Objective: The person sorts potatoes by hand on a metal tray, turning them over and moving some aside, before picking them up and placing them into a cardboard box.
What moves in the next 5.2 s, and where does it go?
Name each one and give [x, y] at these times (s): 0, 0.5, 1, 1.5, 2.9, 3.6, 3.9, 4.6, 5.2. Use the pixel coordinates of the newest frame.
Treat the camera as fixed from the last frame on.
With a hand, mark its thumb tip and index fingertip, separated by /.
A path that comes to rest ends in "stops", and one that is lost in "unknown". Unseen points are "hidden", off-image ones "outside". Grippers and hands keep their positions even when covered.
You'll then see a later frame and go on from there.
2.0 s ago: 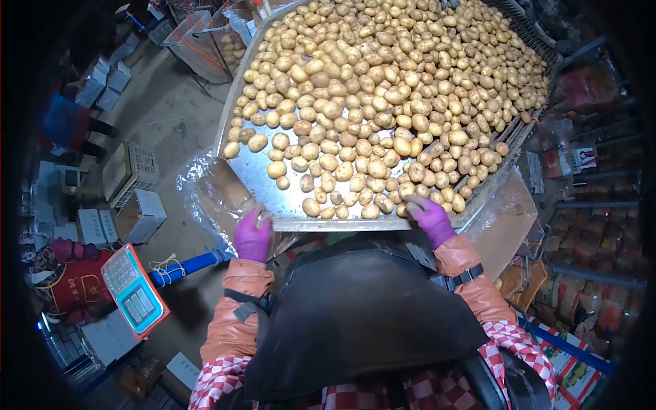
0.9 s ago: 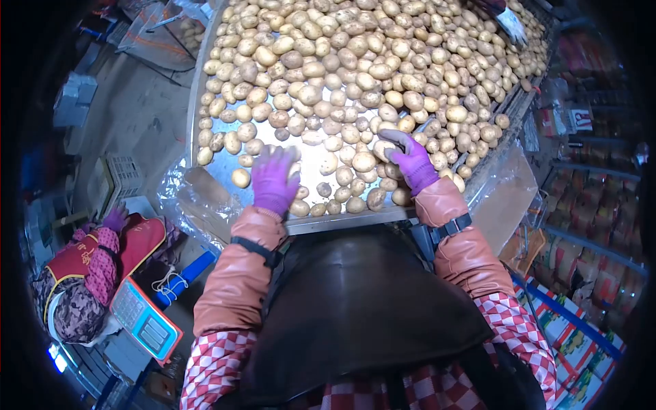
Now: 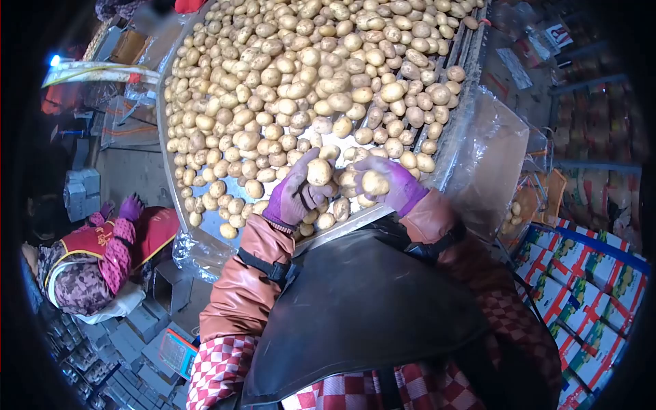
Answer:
oval yellow potato: [374, 183] [418, 210] [430, 204] [471, 203] hidden hidden hidden hidden hidden
round yellow potato: [319, 171] [405, 182] [410, 165] hidden hidden hidden hidden hidden hidden
yellow potato: hidden hidden hidden hidden hidden hidden hidden [284, 195] [307, 182]
left hand: [304, 168]/[315, 150] [332, 205]/[336, 175] [279, 205]/[267, 182] [280, 216]/[266, 189] [253, 227]/[248, 213] [290, 223]/[286, 218] [291, 222]/[287, 217] [248, 213]/[259, 213] [302, 221]/[292, 197]
right hand: [366, 167]/[353, 161] [420, 181]/[399, 169] [433, 178]/[420, 162] [476, 192]/[466, 184] [262, 231]/[256, 214] [391, 156]/[388, 147] [419, 144]/[417, 115] [285, 216]/[261, 188] [318, 173]/[302, 172]

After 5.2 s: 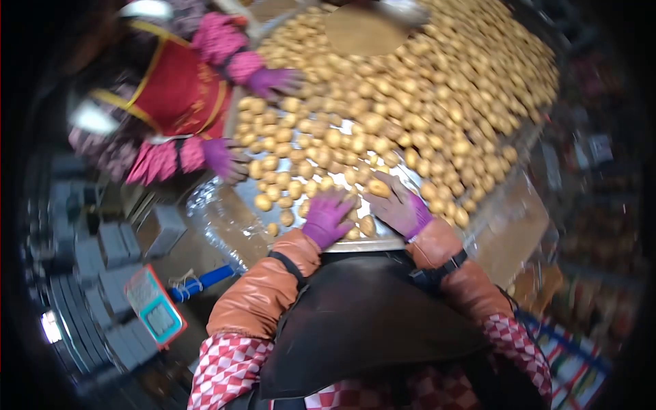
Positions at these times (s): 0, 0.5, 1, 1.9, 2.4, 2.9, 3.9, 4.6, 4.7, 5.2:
yellow potato: [378, 189] [394, 195] [570, 231] hidden hidden hidden hidden hidden hidden hidden
left hand: [348, 222]/[350, 197] [320, 218]/[319, 195] [305, 194]/[301, 175] [325, 217]/[330, 199] [333, 221]/[338, 206] [346, 197]/[351, 183] [369, 182]/[359, 175] [380, 223]/[381, 196] [375, 237]/[383, 200] [336, 187]/[330, 170]
right hand: [394, 185]/[375, 179] [403, 200]/[396, 187] [557, 221]/[555, 215] [391, 158]/[397, 138] [392, 204]/[396, 185] [368, 221]/[363, 204] [411, 205]/[408, 194] [409, 186]/[397, 180] [411, 185]/[399, 178] [420, 182]/[407, 184]

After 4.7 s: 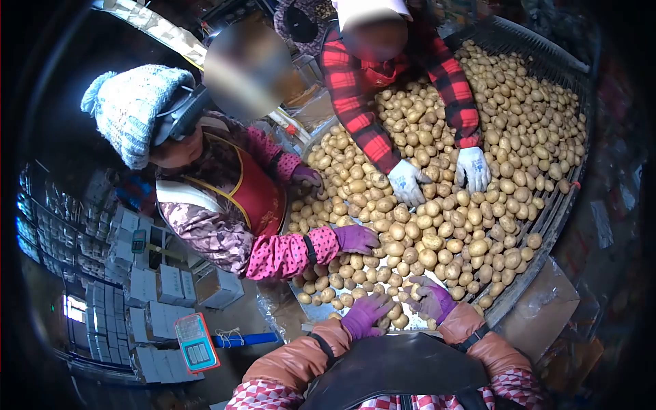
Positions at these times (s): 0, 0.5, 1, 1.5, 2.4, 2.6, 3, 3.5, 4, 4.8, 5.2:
yellow potato: hidden [429, 297] [398, 296] [377, 281] hidden hidden hidden hidden hidden hidden hidden
oval yellow potato: hidden hidden hidden hidden hidden hidden hidden hidden hidden [371, 277] [418, 281]
left hand: [384, 330]/[394, 300] [358, 286]/[355, 272] [351, 320]/[351, 299] [340, 294]/[337, 276] [348, 318]/[354, 296] [329, 305]/[325, 287] [328, 308]/[326, 294] [333, 272]/[324, 252] [320, 299]/[317, 286] [363, 261]/[362, 249] [334, 274]/[332, 268]
right hand: [417, 288]/[409, 281] [426, 285]/[418, 286] [402, 284]/[395, 284] [378, 284]/[375, 274] [401, 303]/[407, 287] [383, 322]/[388, 305] [359, 296]/[358, 286] [347, 310]/[342, 297] [387, 280]/[387, 273] [366, 283]/[366, 269] [408, 278]/[407, 277]

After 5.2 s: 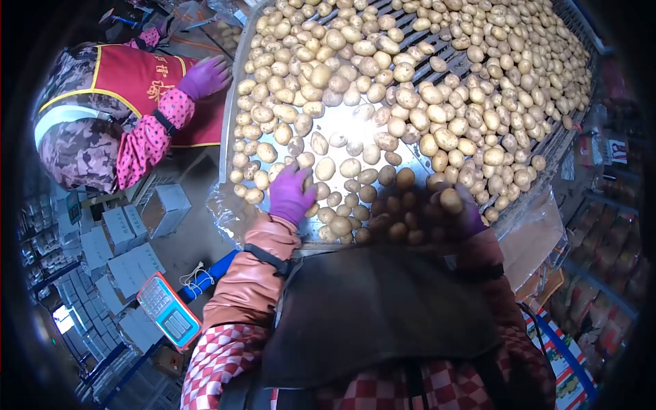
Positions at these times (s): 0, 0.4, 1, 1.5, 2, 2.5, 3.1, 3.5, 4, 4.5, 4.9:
oval yellow potato: [451, 200] [513, 252] hidden hidden hidden hidden hidden hidden hidden hidden hidden
long yellow potato: hidden hidden [390, 224] [411, 233] [480, 233] [410, 225] [383, 148] [379, 166] [463, 214] [518, 252] hidden
yellow potato: hidden hidden hidden hidden hidden hidden hidden hidden [440, 137] [529, 237] hidden
left hand: [315, 181]/[310, 172] [312, 166]/[308, 144] [334, 189]/[333, 163] [338, 234]/[339, 210] [353, 199]/[351, 180] [367, 185]/[369, 161] [315, 218]/[309, 199] [327, 141]/[319, 125] [334, 201]/[335, 174] [326, 213]/[324, 186] [360, 212]/[365, 180]
right hand: [442, 196]/[431, 191] [523, 240]/[526, 231] [378, 196]/[380, 180] [407, 230]/[397, 218] [486, 233]/[488, 218] [414, 208]/[400, 205] [381, 159]/[376, 144] [378, 176]/[374, 160] [443, 146]/[445, 128] [524, 236]/[529, 224] [415, 229]/[431, 202]

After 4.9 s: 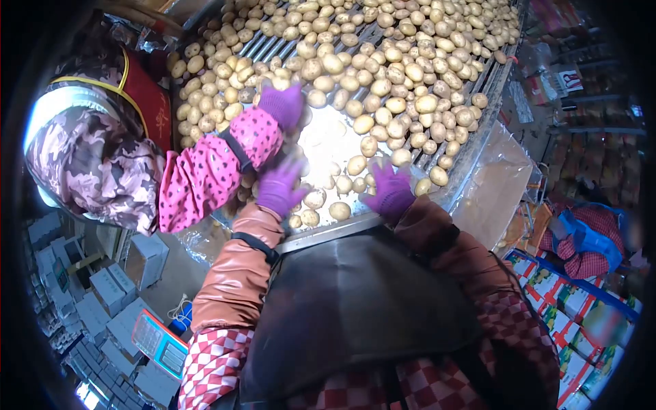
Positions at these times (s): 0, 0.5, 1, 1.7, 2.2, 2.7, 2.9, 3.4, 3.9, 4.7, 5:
round yellow potato: hidden hidden hidden hidden [350, 164] [486, 211] hidden hidden hidden hidden hidden
yellow potato: hidden hidden hidden hidden hidden hidden hidden [400, 119] [411, 169] [408, 213] [492, 216]
yellow potato: hidden hidden hidden hidden hidden hidden hidden hidden [288, 143] [391, 204] [482, 201]
yellow potato: hidden hidden hidden hidden hidden hidden hidden hidden hidden [405, 189] [496, 198]
left hand: [308, 195]/[304, 163] [287, 209]/[278, 181] [283, 185]/[282, 169] [309, 211]/[312, 192] [332, 177]/[319, 154] [320, 156]/[324, 127] [320, 205]/[325, 174] [297, 168]/[291, 151] [301, 146]/[284, 133] [404, 184]/[399, 171] [377, 208]/[396, 178]
right hand: [367, 197]/[375, 165] [346, 154]/[333, 142] [501, 185]/[487, 179] [349, 189]/[343, 166] [343, 174]/[342, 165] [484, 203]/[488, 195] [373, 180]/[404, 152] [394, 123]/[395, 106] [415, 148]/[403, 157] [418, 182]/[397, 177] [499, 199]/[494, 188]

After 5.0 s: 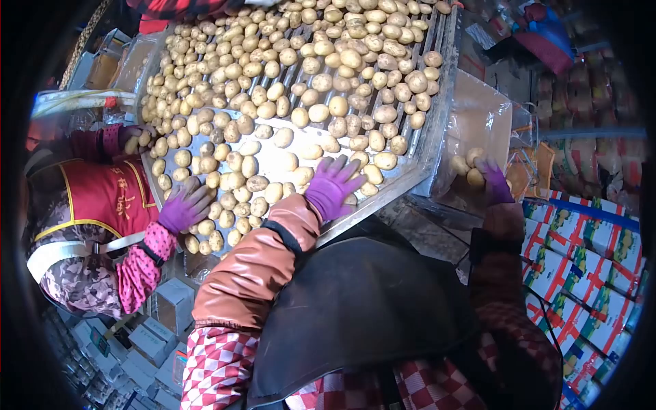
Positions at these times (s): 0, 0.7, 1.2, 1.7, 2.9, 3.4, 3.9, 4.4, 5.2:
yellow potato: hidden [355, 101] [353, 109] [515, 101] hidden hidden hidden hidden hidden
left hand: [352, 204]/[361, 169] [282, 226]/[267, 201] [323, 169]/[308, 140] [295, 216]/[293, 188] [290, 222]/[273, 200] [243, 232]/[228, 227] [231, 235]/[225, 231] [234, 212]/[218, 199] [270, 180]/[259, 174]
right hand: [477, 157]/[470, 146] [356, 108]/[351, 92] [355, 113]/[344, 102] [496, 112]/[497, 100] [344, 89]/[351, 77] [333, 117]/[326, 115] [304, 132]/[301, 127] [294, 159]/[290, 159] [370, 163]/[368, 144]

